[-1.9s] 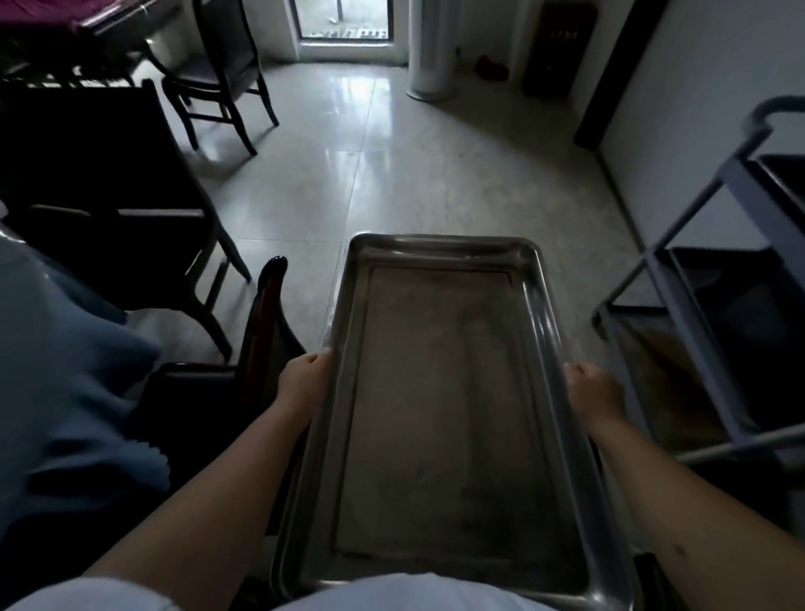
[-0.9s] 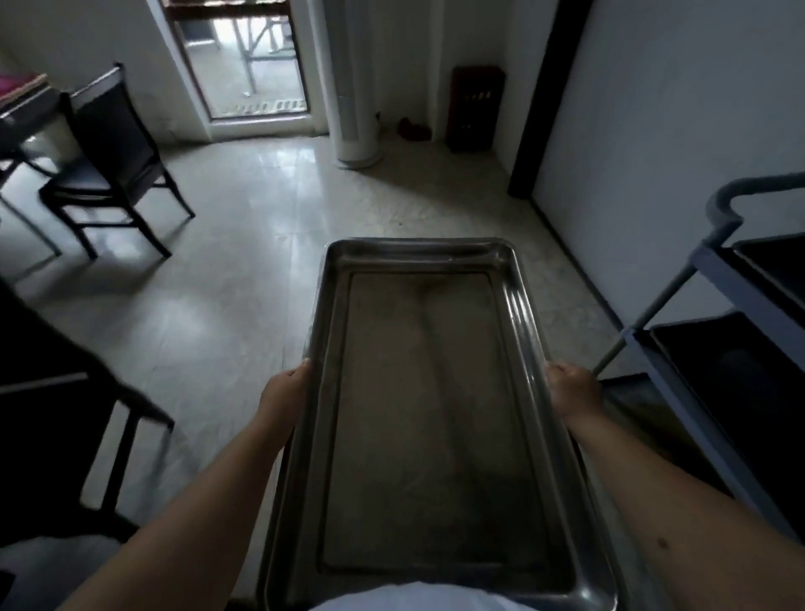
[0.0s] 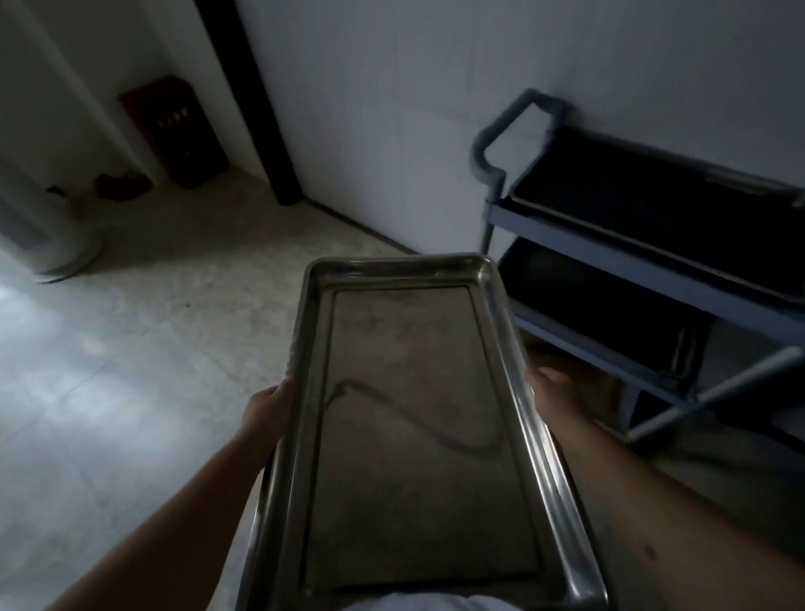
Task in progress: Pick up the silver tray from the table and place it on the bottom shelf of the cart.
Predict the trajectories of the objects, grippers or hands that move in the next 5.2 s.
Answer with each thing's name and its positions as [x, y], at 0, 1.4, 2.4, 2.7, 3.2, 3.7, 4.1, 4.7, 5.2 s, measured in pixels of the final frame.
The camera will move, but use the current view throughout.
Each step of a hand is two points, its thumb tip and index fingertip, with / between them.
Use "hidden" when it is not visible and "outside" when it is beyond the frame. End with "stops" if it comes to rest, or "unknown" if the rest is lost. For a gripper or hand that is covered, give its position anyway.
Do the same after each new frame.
shiny silver tray: [415, 422] [509, 473] [525, 395] [526, 392] [527, 385] [525, 378] [526, 370] [527, 369] [532, 360]
left hand: [296, 374]/[307, 402] [462, 395]/[455, 410] [487, 355]/[487, 365] [489, 347]/[489, 357] [483, 353]/[486, 361] [487, 362]/[493, 367] [487, 369]/[492, 371] [488, 371]/[493, 374] [508, 381]/[514, 382]
right hand: [527, 371]/[536, 394] [615, 502]/[609, 508] [585, 401]/[582, 403] [587, 392]/[584, 397] [582, 414]/[584, 418] [594, 434]/[587, 436] [607, 411]/[611, 419] [568, 431]/[558, 428] [580, 417]/[575, 421]

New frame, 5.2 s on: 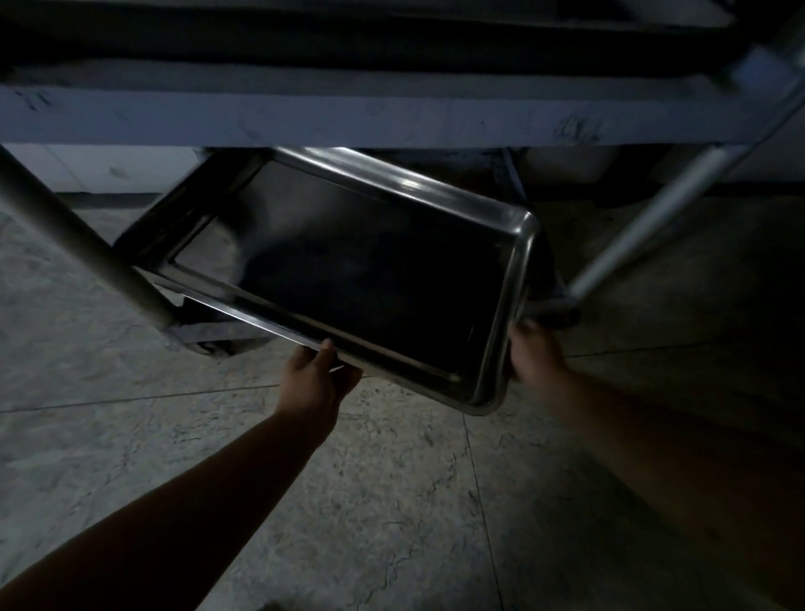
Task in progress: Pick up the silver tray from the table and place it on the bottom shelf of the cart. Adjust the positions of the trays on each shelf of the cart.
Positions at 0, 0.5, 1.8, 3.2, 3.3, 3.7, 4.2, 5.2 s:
shiny silver tray: [352, 267] [350, 241] [355, 220] [394, 227] stops
left hand: [329, 344]/[345, 338] [335, 299]/[343, 299] [306, 296]/[299, 284] unknown
right hand: [509, 317]/[500, 331] [536, 308]/[529, 322] [433, 283]/[443, 280] unknown

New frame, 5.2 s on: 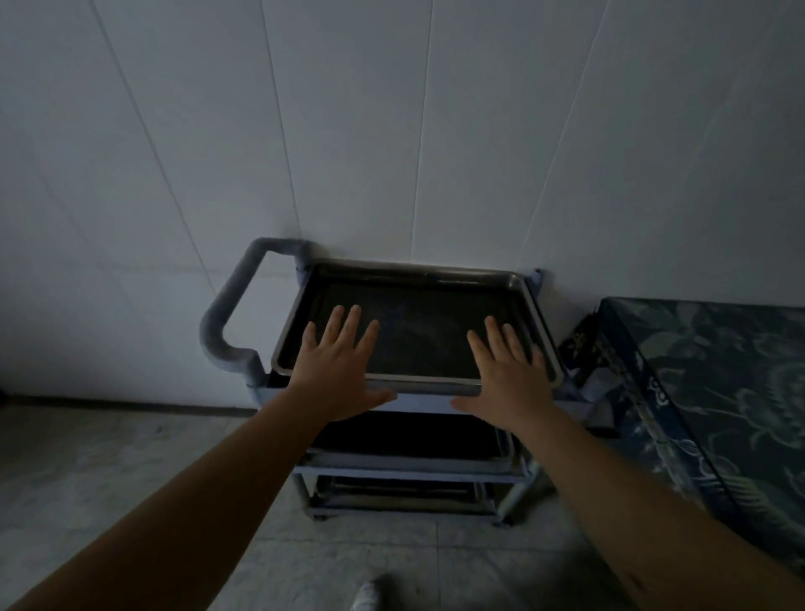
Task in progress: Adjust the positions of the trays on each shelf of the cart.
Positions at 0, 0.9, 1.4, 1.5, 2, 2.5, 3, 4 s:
dark metal tray: [409, 440] [409, 440] [409, 440] [409, 440] [409, 440] [409, 440] [406, 414] [404, 436]
left hand: [397, 390]/[373, 314] [354, 403]/[359, 392] [385, 499]/[359, 433] [387, 527]/[358, 454] [384, 569]/[360, 484] [380, 506]/[368, 449] [370, 475]/[362, 449] [369, 523]/[368, 483]
right hand: [448, 401]/[472, 328] [444, 391]/[443, 389] [456, 511]/[453, 451] [467, 537]/[468, 472] [467, 573]/[482, 497] [430, 507]/[441, 459] [428, 477]/[435, 458] [417, 511]/[415, 481]

